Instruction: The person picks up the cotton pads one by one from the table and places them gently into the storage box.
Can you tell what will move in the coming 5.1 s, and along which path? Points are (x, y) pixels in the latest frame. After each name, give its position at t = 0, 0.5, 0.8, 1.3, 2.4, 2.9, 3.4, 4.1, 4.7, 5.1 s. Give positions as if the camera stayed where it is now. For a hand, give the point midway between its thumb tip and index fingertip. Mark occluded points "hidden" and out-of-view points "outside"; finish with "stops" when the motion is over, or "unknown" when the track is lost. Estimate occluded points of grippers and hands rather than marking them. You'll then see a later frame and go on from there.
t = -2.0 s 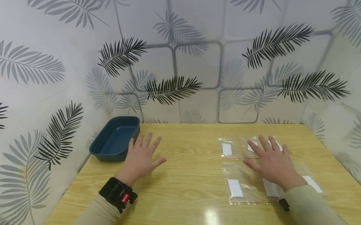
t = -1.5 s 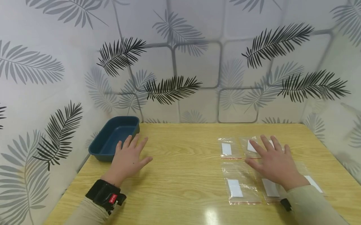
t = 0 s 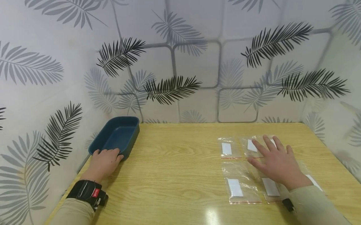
blue storage box: (115, 137) (115, 138) (117, 139) (126, 140) (153, 146) (167, 148) (184, 151) (198, 156) (199, 157) (200, 159)
left hand: (127, 152) (129, 150) (132, 151) (140, 156) (167, 166) (182, 171) (198, 175) (211, 180) (220, 172) (186, 139)

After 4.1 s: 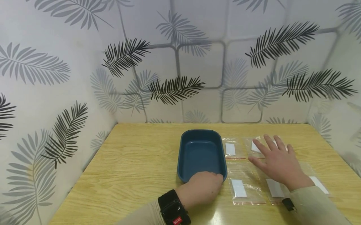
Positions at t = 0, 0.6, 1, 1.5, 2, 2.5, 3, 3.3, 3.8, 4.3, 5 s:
cotton pad in clear zip bag: (244, 184) (244, 184) (244, 184) (244, 184) (244, 184) (244, 184) (244, 184) (244, 184) (239, 180) (241, 181) (246, 170)
left hand: (215, 180) (224, 172) (190, 139) (183, 144) stops
right hand: (246, 146) (245, 146) (241, 147) (236, 151) (233, 163) (232, 179) (234, 180) (233, 178) (233, 178) (233, 176) (240, 166)

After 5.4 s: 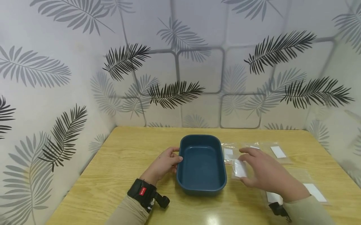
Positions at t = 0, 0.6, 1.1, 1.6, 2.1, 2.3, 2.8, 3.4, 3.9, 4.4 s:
cotton pad in clear zip bag: (244, 168) (222, 160) (202, 158) (205, 172) stops
right hand: (235, 165) (217, 157) (198, 155) (198, 155) (206, 150) (211, 146) (225, 143) (226, 149) (225, 150) (225, 152)

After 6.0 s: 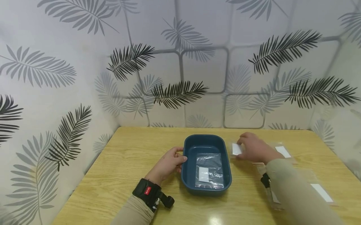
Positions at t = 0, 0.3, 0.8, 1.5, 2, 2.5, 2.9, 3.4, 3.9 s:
cotton pad in clear zip bag: (239, 149) (240, 143) (239, 142) (219, 147) (210, 153) (209, 156) (209, 171) stops
right hand: (233, 149) (235, 145) (232, 143) (215, 147) (206, 152) (205, 154) (205, 153) (208, 152) (217, 149)

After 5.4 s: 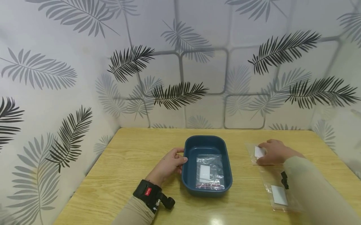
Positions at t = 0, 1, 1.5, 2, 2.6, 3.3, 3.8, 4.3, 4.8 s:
cotton pad in clear zip bag: (259, 153) (260, 153) (259, 153) (255, 150) (237, 145) (215, 154) (209, 159) (207, 160) (208, 169)
right hand: (252, 151) (253, 152) (252, 153) (247, 147) (231, 142) (213, 150) (207, 156) (204, 157) (204, 157)

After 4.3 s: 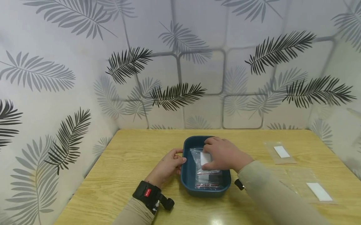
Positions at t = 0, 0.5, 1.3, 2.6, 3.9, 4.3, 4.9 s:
cotton pad in clear zip bag: (205, 160) (206, 169) stops
right hand: (203, 157) (202, 157) (219, 148) (276, 147) unknown

